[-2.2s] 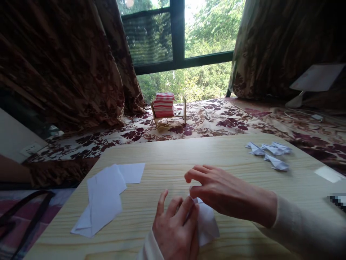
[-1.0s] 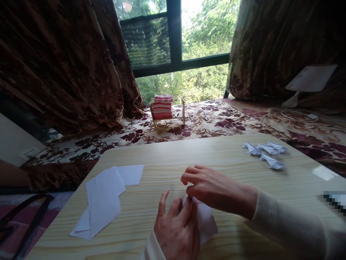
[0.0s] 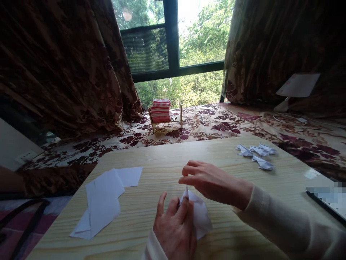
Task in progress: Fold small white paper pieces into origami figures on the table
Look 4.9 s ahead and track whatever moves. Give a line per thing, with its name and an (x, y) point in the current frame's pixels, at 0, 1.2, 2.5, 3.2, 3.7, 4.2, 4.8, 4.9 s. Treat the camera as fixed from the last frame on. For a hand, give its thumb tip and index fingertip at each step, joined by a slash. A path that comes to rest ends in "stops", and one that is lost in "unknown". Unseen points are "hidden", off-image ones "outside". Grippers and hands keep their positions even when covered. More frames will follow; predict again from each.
left hand: (194, 220)/(196, 202) (199, 228)/(193, 207) (199, 228)/(193, 207) (199, 227)/(194, 209) (196, 227)/(193, 213) (197, 228)/(194, 212) (198, 227)/(195, 204) (199, 228)/(196, 205)
right hand: (186, 182)/(185, 187) (185, 192)/(188, 197) (189, 198)/(192, 205) (193, 201)/(190, 205) (192, 204)/(189, 206) (196, 202)/(189, 208) (197, 204)/(189, 210) (196, 205)/(190, 211)

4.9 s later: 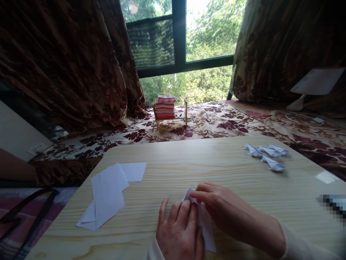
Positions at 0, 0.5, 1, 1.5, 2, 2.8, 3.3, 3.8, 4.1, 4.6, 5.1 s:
white origami paper piece: (200, 217) (199, 217) (197, 215) (199, 214) (184, 201) (187, 196) (185, 197) (191, 205) (198, 212) (204, 216) (205, 217)
left hand: (204, 228)/(200, 204) (203, 227)/(199, 207) (202, 228)/(198, 209) (202, 228)/(201, 208) (186, 215)/(189, 201) (185, 193)/(188, 194) (184, 193)/(187, 195) (195, 212)/(194, 204) (207, 252)/(202, 212) (216, 249)/(202, 208) (218, 248)/(201, 208)
right hand: (201, 204)/(194, 209) (202, 204)/(193, 205) (205, 202)/(198, 209) (208, 194)/(196, 200) (197, 190)/(191, 193) (195, 191)/(196, 196) (196, 189)/(195, 195) (204, 189)/(195, 194) (203, 190)/(197, 196) (211, 196)/(202, 205) (204, 200)/(202, 208)

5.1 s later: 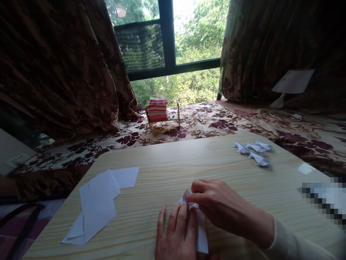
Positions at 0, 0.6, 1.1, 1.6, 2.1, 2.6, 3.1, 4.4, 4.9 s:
white origami paper piece: (198, 219) (198, 220) (195, 220) (197, 221) (196, 221) (198, 221) (196, 219) (192, 210) (194, 208)
left hand: (211, 249)/(194, 210) (210, 248)/(193, 209) (213, 251)/(194, 211) (211, 238)/(195, 207) (201, 228)/(196, 207) (208, 237)/(195, 207) (207, 241)/(195, 213) (198, 234)/(191, 208) (205, 236)/(193, 201)
right hand: (196, 201)/(195, 210) (194, 205)/(194, 215) (198, 206)/(199, 220) (199, 205)/(198, 216) (198, 210)/(191, 208) (196, 197)/(200, 206) (196, 199)/(202, 209) (203, 203)/(192, 208) (203, 202)/(186, 200)

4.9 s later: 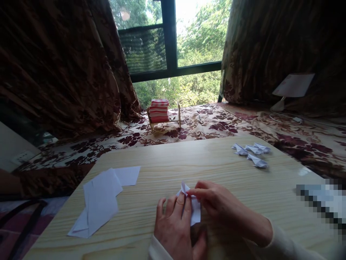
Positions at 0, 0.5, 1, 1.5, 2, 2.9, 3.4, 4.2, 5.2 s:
white origami paper piece: (192, 205) (193, 212) (193, 214) (193, 214) (193, 214) (196, 216) (196, 214) (195, 213) (189, 217)
left hand: (202, 231)/(192, 198) (207, 232)/(193, 202) (207, 231)/(192, 202) (209, 231)/(194, 203) (208, 230)/(193, 202) (209, 232)/(195, 202) (210, 232)/(195, 202) (209, 231)/(195, 202) (178, 198)/(177, 204)
right hand: (201, 200)/(185, 197) (199, 200)/(189, 198) (191, 204)/(185, 203) (187, 191)/(187, 197) (189, 197)/(190, 203) (192, 202)/(188, 203) (193, 203)/(186, 198) (204, 205)/(195, 206) (190, 196)/(193, 205)

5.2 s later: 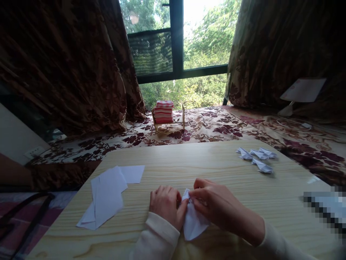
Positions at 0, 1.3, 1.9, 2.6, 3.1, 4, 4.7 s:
white origami paper piece: (192, 217) (190, 192) (195, 196) (194, 181) (196, 188) (199, 193) (197, 201)
left hand: (182, 198)/(180, 204) (190, 175)/(195, 180) (193, 177)/(198, 187) (189, 178)/(197, 180) (189, 179)/(196, 181) (190, 179)/(196, 180) (190, 178)/(189, 187)
right hand: (194, 196)/(196, 205) (202, 173)/(202, 179) (196, 176)/(194, 179) (198, 175)/(196, 175) (198, 175)/(194, 174) (196, 176)/(192, 174) (192, 178)/(197, 191)

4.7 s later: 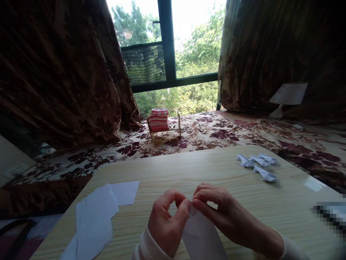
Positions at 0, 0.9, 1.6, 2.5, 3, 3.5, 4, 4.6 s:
white origami paper piece: (200, 233) (188, 180) (187, 181) (189, 218) (186, 217) (187, 223) (190, 222) (191, 226)
left hand: (189, 200)/(189, 213) (192, 197)/(190, 207) (189, 199)/(184, 213) (183, 229)/(188, 229) (194, 242)/(196, 225) (175, 209)/(173, 204) (175, 215)/(178, 211) (192, 235)/(188, 227)
right hand: (192, 202)/(199, 218) (192, 193)/(193, 205) (203, 176)/(199, 187) (197, 205)/(203, 215) (196, 213)/(197, 220) (194, 212)/(199, 222) (195, 211)/(202, 223) (196, 215)/(199, 227)

